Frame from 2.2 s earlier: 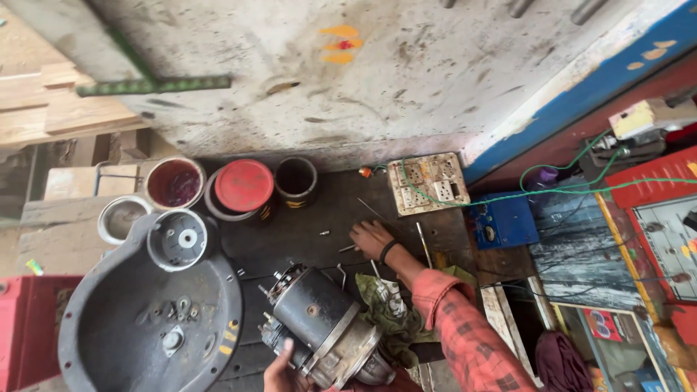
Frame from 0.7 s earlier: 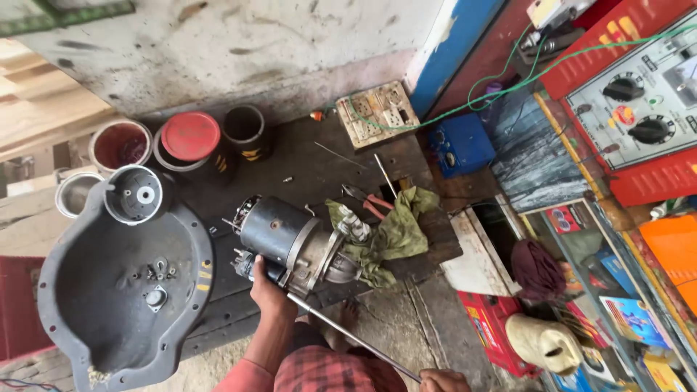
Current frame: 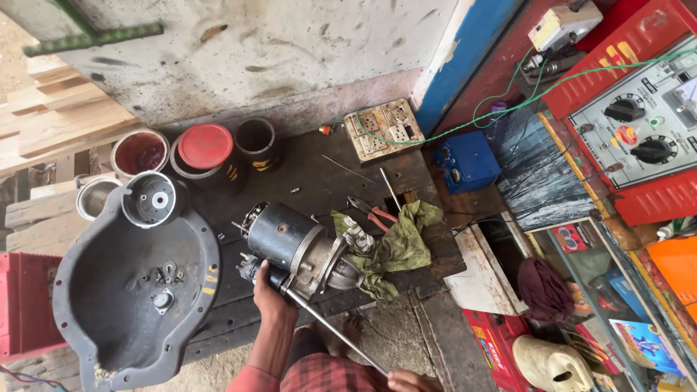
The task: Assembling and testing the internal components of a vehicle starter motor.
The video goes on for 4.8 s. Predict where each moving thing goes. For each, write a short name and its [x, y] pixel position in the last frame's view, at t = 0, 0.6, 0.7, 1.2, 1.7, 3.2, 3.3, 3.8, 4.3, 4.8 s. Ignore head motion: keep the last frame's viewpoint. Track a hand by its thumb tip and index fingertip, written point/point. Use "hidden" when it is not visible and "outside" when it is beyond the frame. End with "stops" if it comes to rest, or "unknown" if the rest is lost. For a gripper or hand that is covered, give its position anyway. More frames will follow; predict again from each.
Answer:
silver T-handle socket wrench: [349, 337] [343, 325] [345, 326] [352, 335] [358, 329] [330, 311] [338, 303] [343, 304] [320, 318] [330, 334]
left hand: [264, 263]/[275, 258] [272, 267]/[277, 262] [275, 268]/[278, 264] [278, 268]/[280, 263] [278, 268]/[280, 265] [282, 265]/[285, 264] [282, 264]/[287, 263] [283, 265]/[289, 265] [278, 265]/[283, 264] [275, 269]/[280, 264]

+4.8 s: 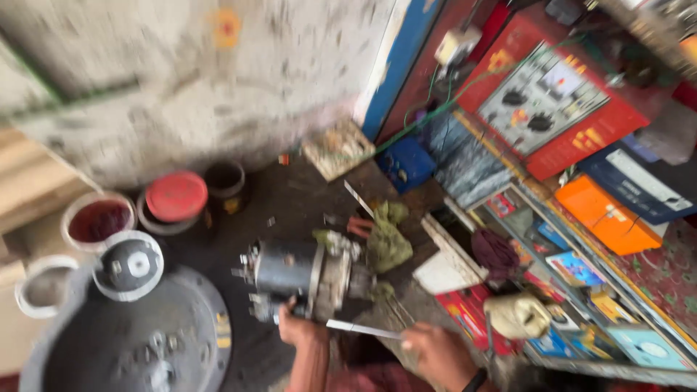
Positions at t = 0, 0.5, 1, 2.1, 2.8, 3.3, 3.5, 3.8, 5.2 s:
starter motor: [301, 279] [303, 277] [287, 285] [293, 282] [298, 276] [306, 264] stops
silver T-handle socket wrench: [377, 332] [398, 238] [314, 206] stops
T-handle socket wrench with black grip: [364, 205] [364, 205] [364, 205] [442, 190] [434, 266] [418, 319] [398, 343] [391, 327] [391, 328]
red-handled pliers: [356, 225] [356, 225] [356, 225] [369, 196] [358, 219] stops
green rag: [383, 242] [383, 242] [383, 242] [381, 228] [381, 242] stops
left hand: [292, 300]/[294, 294] [291, 301]/[290, 291] [275, 308]/[273, 293] [282, 308]/[281, 294] [291, 305]/[289, 293] [295, 291]/[294, 284] [297, 293]/[297, 288] stops
right hand: [411, 345]/[406, 337] [414, 262]/[409, 254] [350, 212]/[347, 205] [429, 193]/[428, 190] [438, 262]/[424, 259] [455, 338]/[436, 321] [430, 360]/[409, 340] [420, 344]/[397, 322] [453, 376]/[417, 352]

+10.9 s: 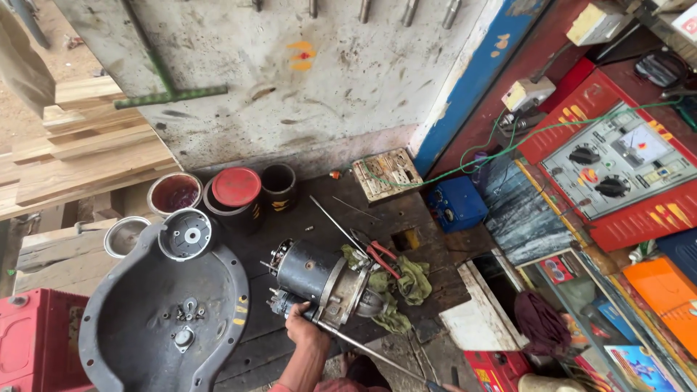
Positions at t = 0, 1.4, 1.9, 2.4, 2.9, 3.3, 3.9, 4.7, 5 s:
T-handle socket wrench with black grip: hidden hidden hidden [380, 370] [384, 371] [382, 368] [378, 361] [383, 348] [378, 356]

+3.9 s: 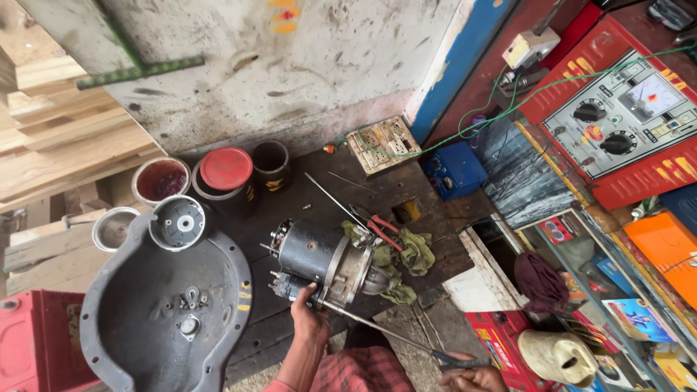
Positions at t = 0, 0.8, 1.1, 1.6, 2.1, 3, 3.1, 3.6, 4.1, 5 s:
right hand: [461, 372]/[450, 349] [470, 345]/[465, 319] [463, 360]/[446, 336] [462, 354]/[447, 338] [448, 358]/[443, 338] [443, 359]/[443, 334] [443, 358]/[444, 331] [470, 351]/[445, 337] [464, 369]/[458, 335] [461, 372]/[453, 335]

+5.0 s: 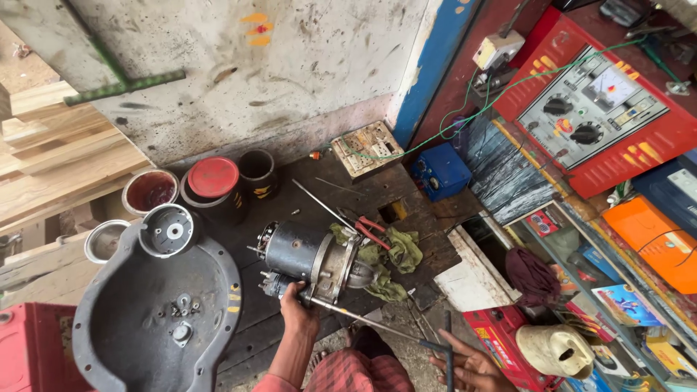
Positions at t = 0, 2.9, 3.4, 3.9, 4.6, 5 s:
starter motor: [309, 262] [329, 258] [327, 263] [329, 262] [333, 254] [325, 244]
T-handle socket wrench with black grip: [377, 324] hidden hidden [428, 292] [383, 222] [368, 207]
left hand: [300, 284]/[303, 282] [316, 277]/[320, 277] [314, 279]/[317, 278] [317, 281]/[320, 280] [319, 274]/[320, 269] [313, 262]/[310, 255]

